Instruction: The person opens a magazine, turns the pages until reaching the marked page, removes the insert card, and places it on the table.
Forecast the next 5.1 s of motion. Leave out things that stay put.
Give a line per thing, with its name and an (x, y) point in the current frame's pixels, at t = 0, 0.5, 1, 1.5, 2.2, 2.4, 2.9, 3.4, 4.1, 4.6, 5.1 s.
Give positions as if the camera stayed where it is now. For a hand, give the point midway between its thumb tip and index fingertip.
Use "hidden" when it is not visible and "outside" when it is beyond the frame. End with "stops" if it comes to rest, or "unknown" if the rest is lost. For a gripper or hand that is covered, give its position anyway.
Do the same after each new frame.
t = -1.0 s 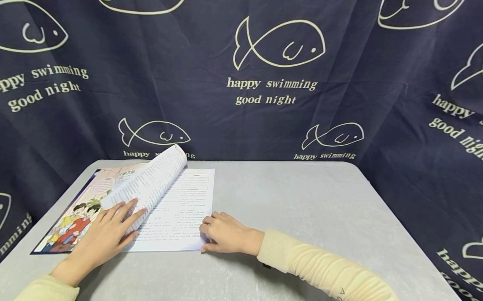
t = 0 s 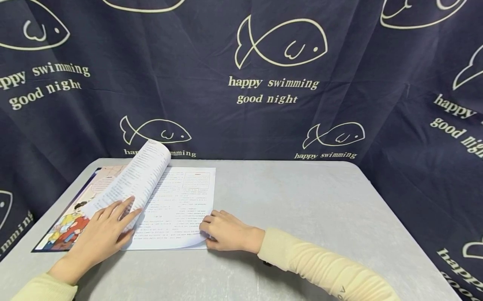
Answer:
left hand: (143, 221) (137, 226) (147, 230) (152, 237) (151, 235) (151, 234) (149, 231) (147, 225) (141, 215) stops
right hand: (209, 239) (210, 234) (207, 228) (205, 223) (204, 219) (205, 216) (207, 209) (207, 211) (205, 225) (205, 232) (205, 239)

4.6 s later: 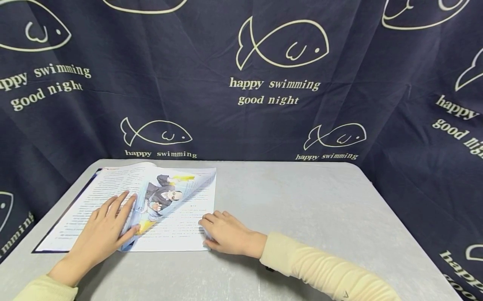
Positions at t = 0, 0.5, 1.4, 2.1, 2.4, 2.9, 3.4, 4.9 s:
left hand: (141, 213) (143, 215) (147, 219) (149, 222) (147, 220) (146, 219) (144, 220) (140, 223)
right hand: (206, 234) (206, 240) (206, 243) stops

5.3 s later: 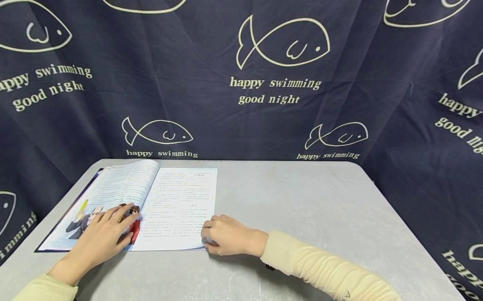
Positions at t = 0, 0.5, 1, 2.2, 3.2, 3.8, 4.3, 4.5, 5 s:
left hand: (139, 226) (144, 228) (150, 233) (154, 242) (154, 240) (158, 238) (155, 236) (155, 234) (152, 230)
right hand: (209, 245) (210, 246) (212, 244) (210, 244) (208, 238) (207, 233) (207, 228) (206, 223) (207, 212)

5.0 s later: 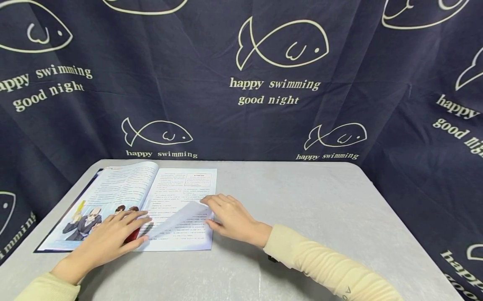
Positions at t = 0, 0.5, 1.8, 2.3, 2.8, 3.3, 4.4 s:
left hand: (152, 231) (148, 221) (145, 217) (148, 220) (149, 222) (145, 219) (142, 223)
right hand: (207, 212) (208, 217) (207, 235) (207, 239) (208, 244) stops

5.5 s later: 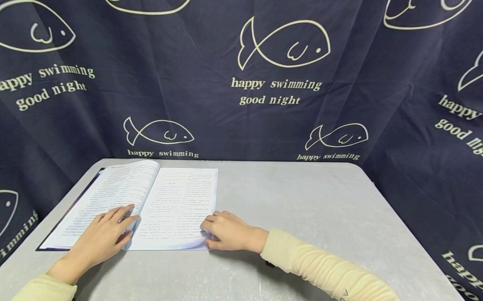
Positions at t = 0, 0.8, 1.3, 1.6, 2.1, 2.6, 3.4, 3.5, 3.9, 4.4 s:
left hand: (138, 227) (147, 232) (152, 237) (153, 239) (153, 239) (151, 238) (150, 229) (150, 228) (148, 221) (147, 216)
right hand: (209, 239) (210, 234) (208, 229) (206, 225) (205, 221) (206, 220) (207, 210) (207, 210) (207, 214) (206, 226)

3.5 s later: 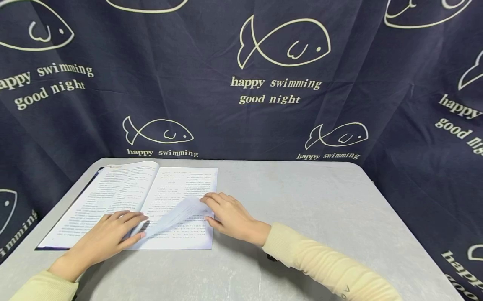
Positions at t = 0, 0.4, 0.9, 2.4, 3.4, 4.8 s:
left hand: (149, 227) (147, 221) (146, 215) (151, 223) (149, 217) (144, 221)
right hand: (207, 209) (207, 214) (206, 226) (206, 242) stops

